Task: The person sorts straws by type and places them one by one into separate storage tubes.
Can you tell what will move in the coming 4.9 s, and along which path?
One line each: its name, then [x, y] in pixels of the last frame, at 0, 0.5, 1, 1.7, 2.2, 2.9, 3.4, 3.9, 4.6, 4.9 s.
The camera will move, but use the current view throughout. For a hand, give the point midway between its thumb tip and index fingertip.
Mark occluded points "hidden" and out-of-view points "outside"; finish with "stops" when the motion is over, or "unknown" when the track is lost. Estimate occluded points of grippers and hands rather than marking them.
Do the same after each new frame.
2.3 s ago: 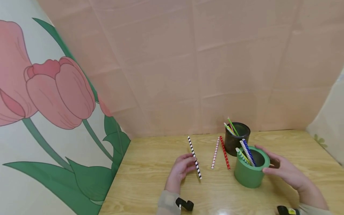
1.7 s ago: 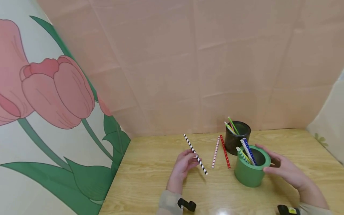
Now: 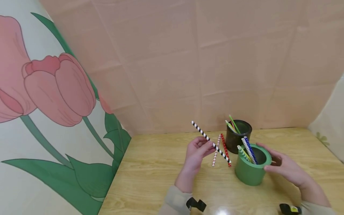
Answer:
black and white striped straw: [211, 142] [230, 141] [230, 140] [232, 136] [239, 138] [246, 150] [247, 157] stops
left hand: [218, 142] [236, 140] [236, 137] [238, 133] [245, 135] [250, 137] [246, 136] [231, 138] [220, 148] [222, 151]

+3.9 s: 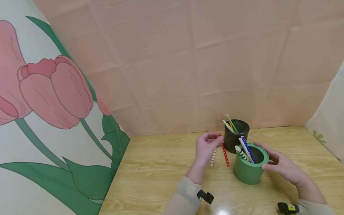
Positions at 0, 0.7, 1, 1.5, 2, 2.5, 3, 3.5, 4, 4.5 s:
white straw with red hearts: [213, 157] [213, 157] [213, 157] [212, 150] [209, 152] [207, 152] [201, 151] [193, 152] [190, 154] [188, 152]
left hand: [228, 137] [218, 148] [220, 150] [220, 151] [220, 153] [218, 153] [212, 151] [205, 149] [201, 153] [199, 151]

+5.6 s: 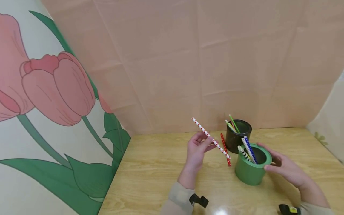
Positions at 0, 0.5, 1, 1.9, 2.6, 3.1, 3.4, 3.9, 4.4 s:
white straw with red hearts: [211, 138] [224, 134] [231, 134] [244, 140] [246, 141] [248, 150] [249, 154] stops
left hand: [218, 137] [229, 131] [238, 132] [251, 137] [253, 139] [253, 138] [249, 137] [230, 140] [232, 151]

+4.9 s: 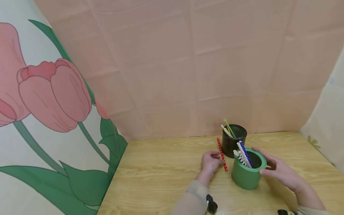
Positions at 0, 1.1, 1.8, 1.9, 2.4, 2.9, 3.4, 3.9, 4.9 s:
red straw with white dots: [222, 155] [221, 155] [218, 155] [218, 155] [216, 156] [206, 156] [201, 153] [200, 151] [219, 134]
left hand: [229, 158] [230, 158] [227, 158] [227, 159] [224, 159] [214, 158] [210, 153] [209, 152] [230, 134]

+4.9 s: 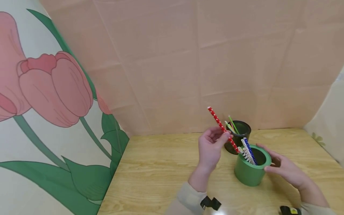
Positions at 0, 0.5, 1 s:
red straw with white dots: [224, 131] [252, 132] [252, 144]
left hand: [235, 131] [260, 134] [260, 138]

